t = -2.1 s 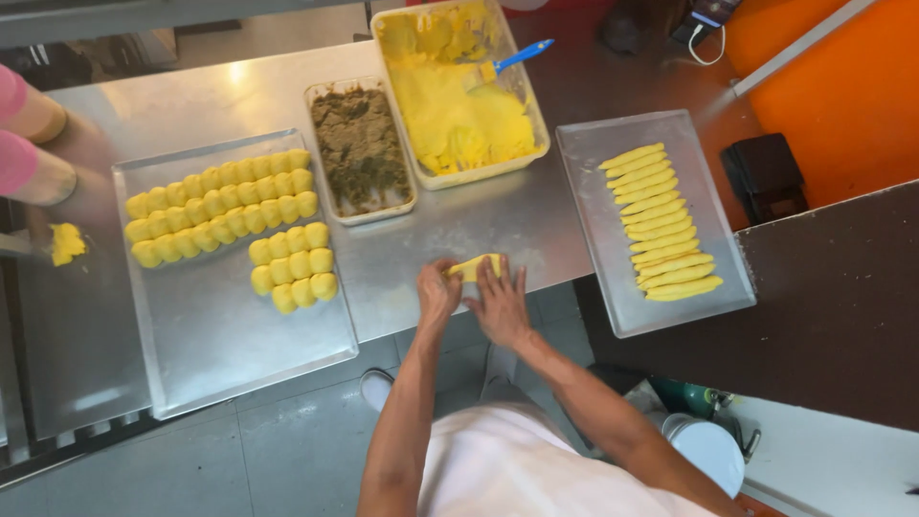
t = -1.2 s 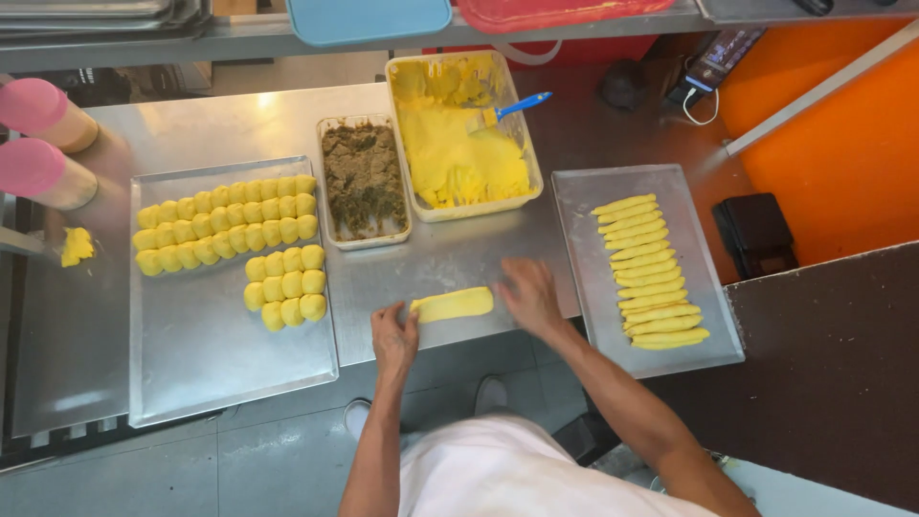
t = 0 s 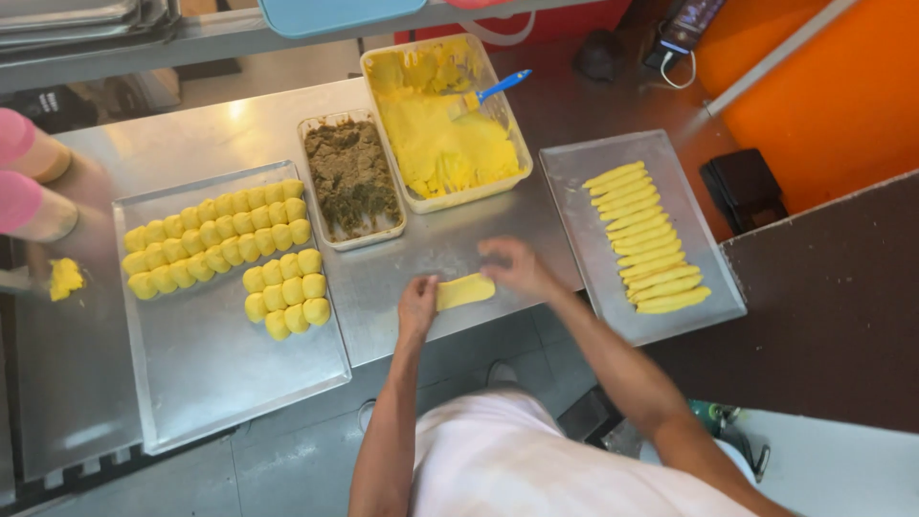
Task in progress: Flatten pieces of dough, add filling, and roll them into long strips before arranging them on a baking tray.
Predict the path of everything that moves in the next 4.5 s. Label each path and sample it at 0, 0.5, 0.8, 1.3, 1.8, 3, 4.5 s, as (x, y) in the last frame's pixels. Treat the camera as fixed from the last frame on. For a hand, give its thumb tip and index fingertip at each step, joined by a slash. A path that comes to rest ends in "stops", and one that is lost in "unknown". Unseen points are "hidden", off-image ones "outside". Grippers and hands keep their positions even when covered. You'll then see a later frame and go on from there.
yellow dough piece: (461, 292) (442, 293) (439, 297) (461, 291) (459, 302) (438, 291) (443, 285)
left hand: (431, 277)/(432, 279) (396, 313)/(383, 288) (357, 349)/(343, 332) (458, 285)/(452, 271) (443, 292)/(434, 286) (406, 256)/(397, 253) (364, 388)/(363, 379)
right hand: (481, 273)/(482, 249) (405, 345)/(407, 307) (402, 353)/(401, 319) (493, 332)/(489, 297) (445, 296)/(457, 281) (373, 258)/(390, 230) (467, 301)/(441, 286)

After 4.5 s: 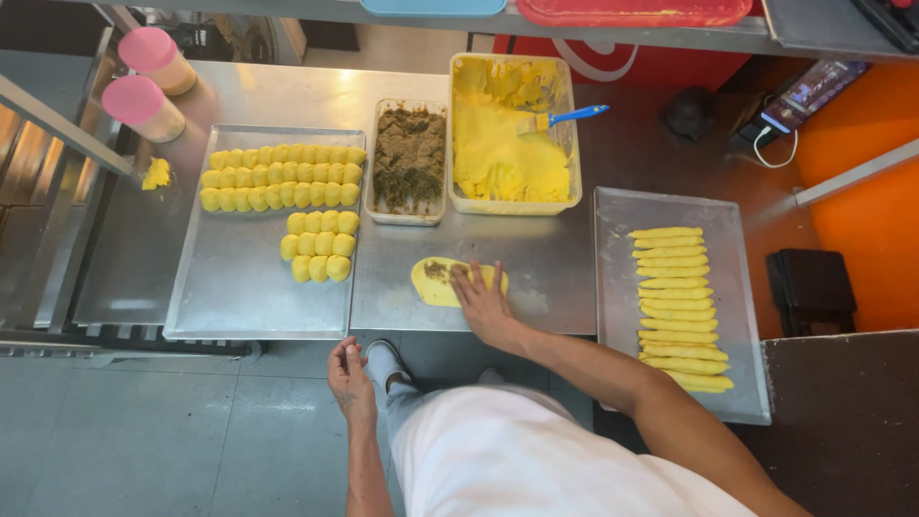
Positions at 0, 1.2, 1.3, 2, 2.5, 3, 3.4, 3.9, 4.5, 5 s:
yellow dough piece: (454, 281) (446, 279) (447, 286) (446, 276) (445, 279) (440, 270) (435, 269) (420, 272) (432, 267) (403, 248)
left hand: (348, 347)/(352, 339) (311, 261)/(322, 260) (313, 260)/(326, 262) (284, 261)/(297, 261) (299, 270)/(311, 269) (283, 277)/(297, 276) (281, 281)/(294, 280) (262, 284)/(278, 285) (303, 283)/(317, 283) (326, 298)/(340, 300)
right hand: (472, 304)/(453, 282) (448, 296)/(479, 274) (431, 293)/(470, 286) (415, 291)/(431, 277) (446, 289)/(475, 278) (385, 280)/(414, 271) (399, 244)/(413, 218) (407, 230)/(423, 214) (406, 285)/(440, 261) (425, 275)/(474, 251)

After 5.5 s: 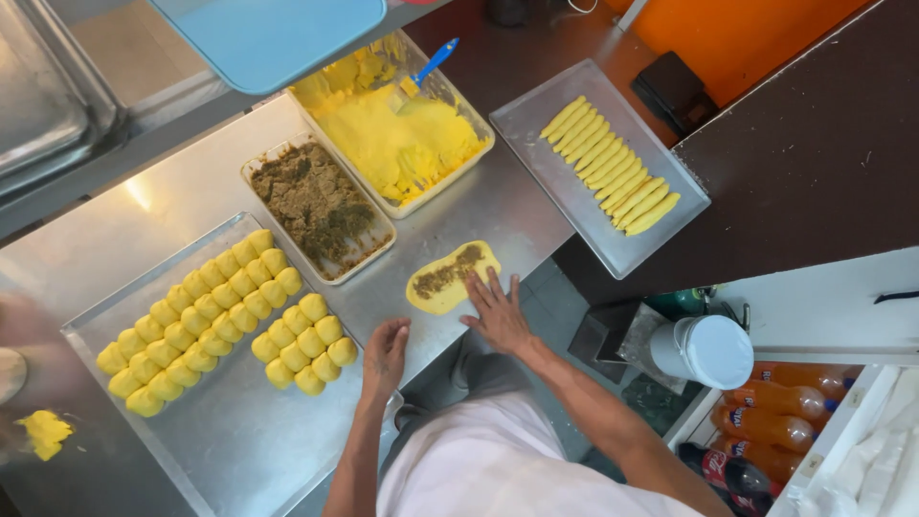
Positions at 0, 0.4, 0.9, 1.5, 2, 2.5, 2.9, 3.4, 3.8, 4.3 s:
yellow dough piece: (451, 277) (445, 281) (447, 279) (449, 277) (450, 279) (452, 274) (454, 280) (458, 278) (463, 269) (470, 267)
left hand: (405, 325)/(408, 320) (396, 315)/(396, 311) (417, 368)/(413, 361) (397, 324)/(397, 319) (402, 298)/(401, 294) (430, 282)/(400, 273) (470, 304)/(436, 297) (440, 280)/(406, 274) (501, 296)/(459, 288) (502, 300)/(467, 294)
right hand: (460, 318)/(465, 279) (469, 261)/(460, 245) (483, 302)/(459, 283) (449, 321)/(432, 295) (466, 315)/(457, 279) (496, 290)/(485, 264) (420, 256)/(397, 221) (478, 229)/(461, 209) (565, 209)/(553, 206) (543, 217)/(531, 218)

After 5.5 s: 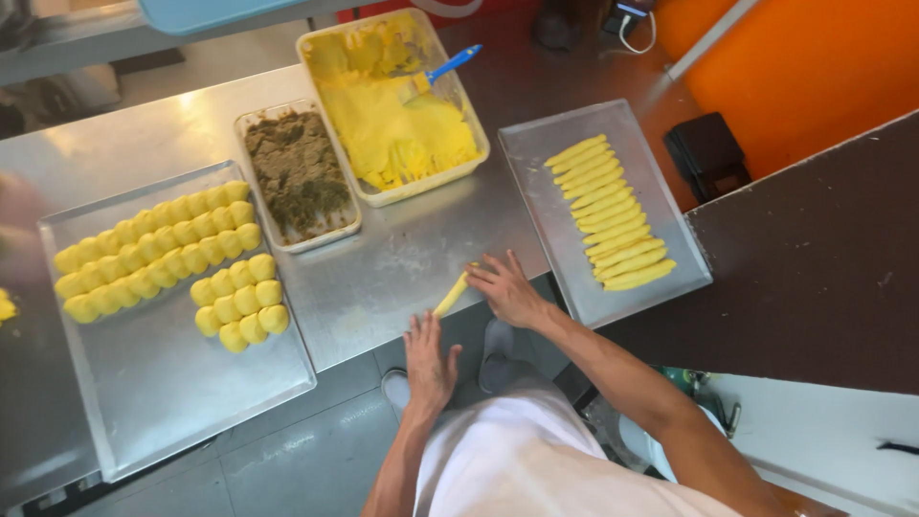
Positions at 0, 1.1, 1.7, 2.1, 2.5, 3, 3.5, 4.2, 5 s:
yellow dough piece: (452, 294) (620, 247) hidden hidden hidden (625, 246) stops
yellow dough piece: (207, 322) (207, 322) (207, 322) (210, 325) (182, 318) (438, 278) (437, 280) (448, 285) (434, 290)
left hand: (459, 349)/(436, 316) (605, 260)/(601, 252) (238, 350)/(231, 345) (208, 325)/(204, 335) (191, 320)/(188, 317) (435, 273)/(425, 264) (419, 273)/(420, 269) (417, 278)/(419, 273) (415, 294)/(417, 283)
right hand: (493, 297)/(467, 280) (656, 233)/(652, 224) (460, 173)/(465, 173) (473, 193)/(471, 181) (464, 172)/(462, 172) (503, 202)/(477, 226) (442, 312)/(433, 286) (477, 319)/(470, 292) (423, 323)/(430, 289)

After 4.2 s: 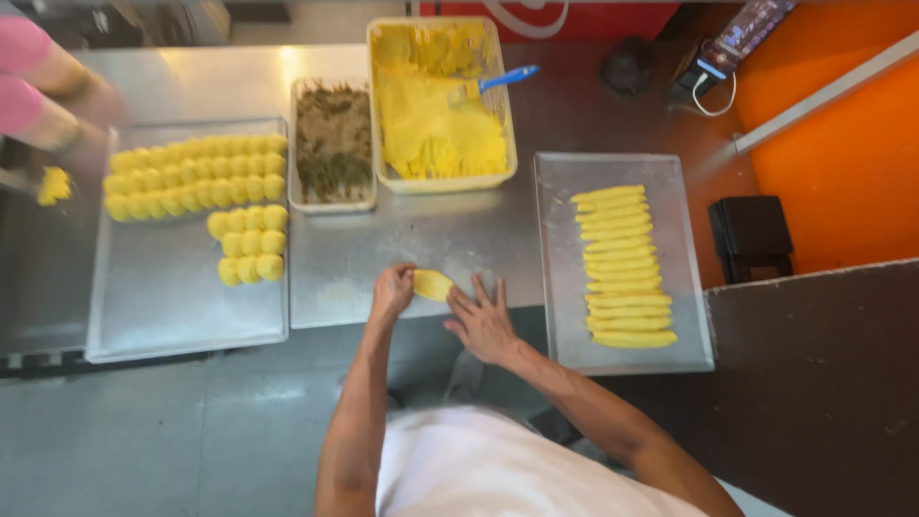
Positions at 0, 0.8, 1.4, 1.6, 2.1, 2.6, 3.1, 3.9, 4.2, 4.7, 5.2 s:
yellow dough piece: (432, 284) (418, 285) (400, 285) (410, 287) (397, 290) (406, 287) (407, 292) (394, 278) (377, 273) (368, 266) (386, 270)
left hand: (409, 270)/(414, 266) (401, 284)/(406, 274) (367, 287)/(359, 275) (383, 293)/(369, 278) (353, 294)/(338, 276) (406, 285)/(405, 265) (404, 283)/(395, 275) (372, 230)/(358, 234) (352, 226)/(349, 225) (348, 220)/(345, 223) (361, 226)/(349, 219)
right hand: (445, 325)/(449, 298) (397, 313)/(413, 283) (418, 324)/(424, 295) (440, 320)/(454, 293) (341, 329)/(365, 293) (432, 330)/(445, 298) (395, 286)/(413, 275) (384, 254)/(398, 224) (329, 194)/(313, 169) (309, 199)/(316, 205) (340, 187)/(338, 176)

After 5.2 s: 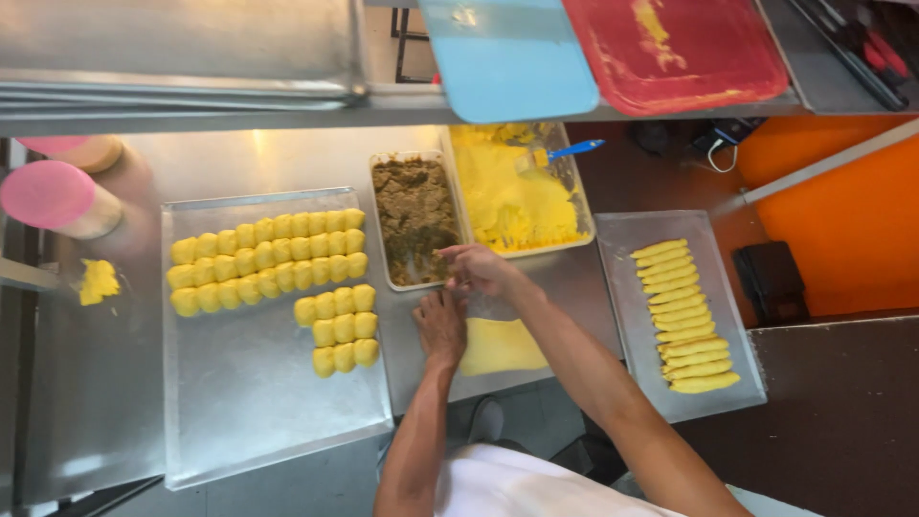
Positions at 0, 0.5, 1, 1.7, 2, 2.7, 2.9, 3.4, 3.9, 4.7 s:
left hand: (466, 303)/(450, 295) (427, 309)/(432, 302) outside/(397, 505) (433, 481)/(430, 463) (391, 451)/(391, 438) (368, 431)/(369, 419) (401, 449)/(401, 438) (397, 417)/(397, 406) (383, 407)/(382, 393) (430, 376)/(430, 366)
right hand: (455, 269)/(441, 254) (514, 336)/(494, 317) (505, 363)/(482, 337) (521, 375)/(513, 348) (493, 384)/(494, 352) (537, 348)/(512, 332) (508, 381)/(511, 341) (512, 383)/(527, 345) (476, 377)/(489, 338) (456, 314)/(446, 285)

